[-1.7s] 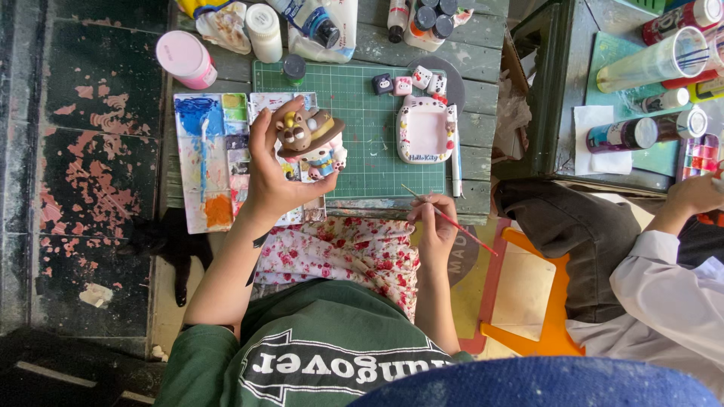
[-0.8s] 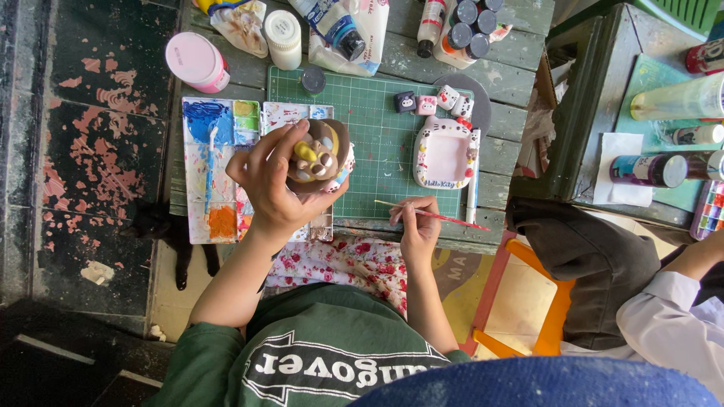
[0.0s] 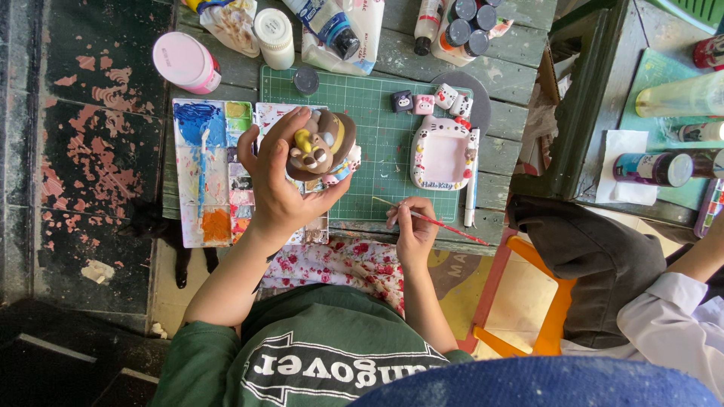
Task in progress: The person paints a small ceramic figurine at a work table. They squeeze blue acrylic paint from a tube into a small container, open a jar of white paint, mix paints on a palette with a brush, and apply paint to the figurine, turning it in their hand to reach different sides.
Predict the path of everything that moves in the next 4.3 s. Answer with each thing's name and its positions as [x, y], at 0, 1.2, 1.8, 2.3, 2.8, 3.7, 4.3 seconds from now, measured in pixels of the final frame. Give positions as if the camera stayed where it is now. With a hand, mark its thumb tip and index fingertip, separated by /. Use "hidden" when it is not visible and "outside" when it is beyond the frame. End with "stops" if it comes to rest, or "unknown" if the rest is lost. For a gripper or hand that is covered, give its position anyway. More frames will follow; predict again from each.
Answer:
ceramic figurine with brown hat: [322, 149] [344, 149] [304, 149] [290, 174] [348, 174] [381, 160] [380, 160]
thin red paintbrush: [431, 220] [426, 224] [431, 218] outside hidden hidden hidden
left hand: [350, 167]/[283, 145] [359, 173]/[308, 112] [329, 177]/[240, 114] [321, 193]/[256, 137] [363, 198]/[325, 132] [379, 182]/[379, 133] [378, 178]/[376, 132]
right hand: [403, 203]/[403, 201] [402, 207]/[399, 208] [420, 203]/[414, 197] outside unknown

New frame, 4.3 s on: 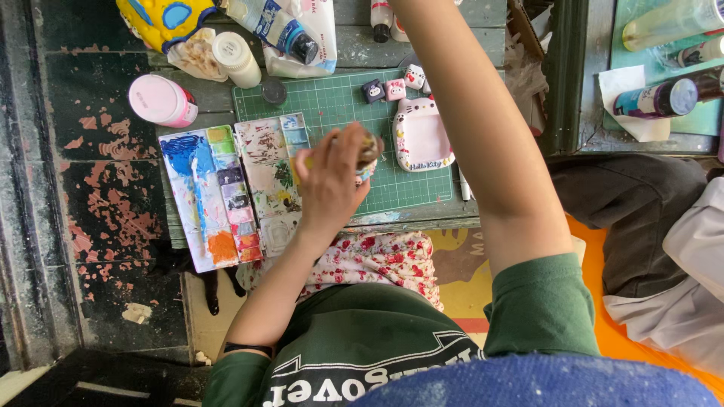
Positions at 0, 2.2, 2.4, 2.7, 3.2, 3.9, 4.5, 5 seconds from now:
ceramic figurine with brown hat: [363, 155] [369, 177] stops
blue acrylic paint tube: [271, 25] [271, 25] [271, 25] [271, 25] [271, 25] outside [441, 83] [449, 86]
black cap of the blue paint tube: [304, 49] [304, 49] [304, 49] [304, 49] [304, 49] [342, 91] [378, 130] [400, 102]
left hand: [372, 173]/[356, 129] [313, 233]/[303, 216] [311, 228]/[303, 217] [281, 223]/[272, 230] [224, 159]/[212, 164] [312, 42]/[318, 31] [381, 141]/[366, 118] [363, 77]/[358, 37]

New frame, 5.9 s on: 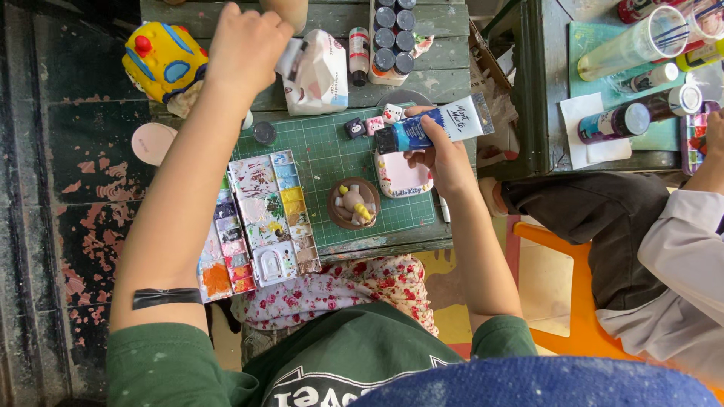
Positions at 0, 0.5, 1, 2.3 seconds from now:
blue acrylic paint tube: [439, 125] [413, 115] [413, 113] [405, 134]
black cap of the blue paint tube: [386, 140] [366, 141] [358, 141] [292, 214]
left hand: [277, 43]/[288, 29] [376, 169]/[358, 128] [349, 140]/[357, 165] [286, 218]/[304, 224]
right hand: [427, 120]/[413, 116] [403, 112]/[391, 109] [401, 111]/[391, 99] [407, 137]/[394, 128]

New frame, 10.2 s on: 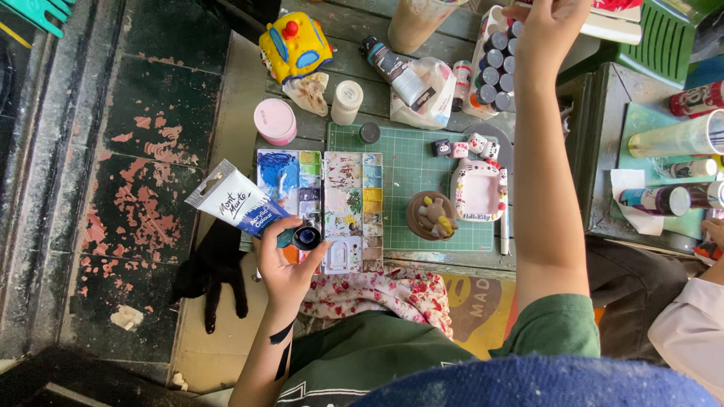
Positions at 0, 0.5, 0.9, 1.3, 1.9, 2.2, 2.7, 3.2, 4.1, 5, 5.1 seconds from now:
blue acrylic paint tube: [239, 203] [259, 185] [275, 192] [290, 192] [292, 192] [289, 192] [229, 205] [240, 206] [244, 206] stops
black cap of the blue paint tube: [307, 237] [324, 222] [340, 224] [347, 226] [348, 226] [344, 226] [299, 234] [309, 238] [313, 239] stops
thin gray-brown paintbrush: hidden [522, 25] [448, 245] [412, 249] [426, 229] [433, 231] [430, 274] [418, 270] [414, 270] [413, 253] [414, 252]
left hand: [327, 243]/[297, 223] [339, 226]/[311, 208] [353, 229]/[326, 214] [358, 232]/[337, 216] [363, 234]/[339, 216] [359, 233]/[335, 216] [317, 238]/[289, 227] [327, 240]/[297, 228] [329, 241]/[301, 229] stops

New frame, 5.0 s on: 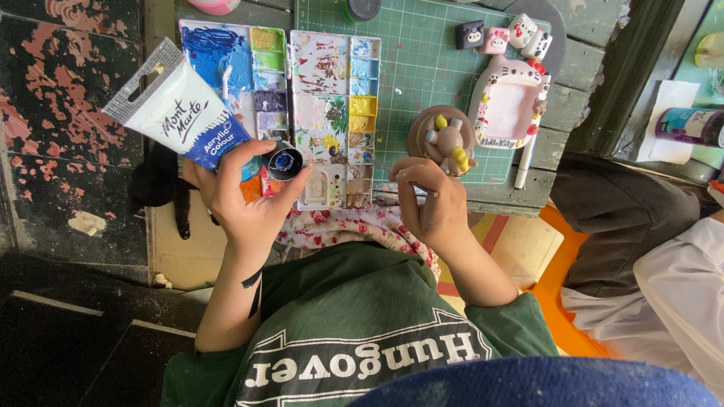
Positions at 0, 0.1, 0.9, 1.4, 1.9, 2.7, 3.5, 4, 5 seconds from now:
blue acrylic paint tube: [181, 113] [182, 113] [185, 114] [180, 110] [182, 111] [180, 112] [181, 112] [182, 111] [305, 153]
black cap of the blue paint tube: [284, 163] [285, 163] [286, 163] [285, 161] [286, 163] [286, 163] [286, 164] [287, 164] [394, 228]
thin gray-brown paintbrush: [407, 181] [409, 180] [411, 177] [409, 178] [409, 179] [406, 186] [415, 195] [423, 188] [452, 256]
left hand: [306, 165]/[266, 148] [307, 166]/[267, 149] [309, 165]/[270, 150] [308, 164]/[268, 148] [310, 166]/[271, 150] [308, 168]/[268, 152] [311, 167]/[269, 152] [313, 167]/[272, 152] [353, 257]/[355, 182]
right hand: [404, 173]/[411, 170] [403, 173]/[411, 170] [407, 167]/[415, 166] [406, 170]/[414, 166] [406, 172]/[411, 169] [406, 175]/[413, 174] [417, 195]/[426, 192] [428, 187]/[441, 185] [388, 243]/[434, 246]

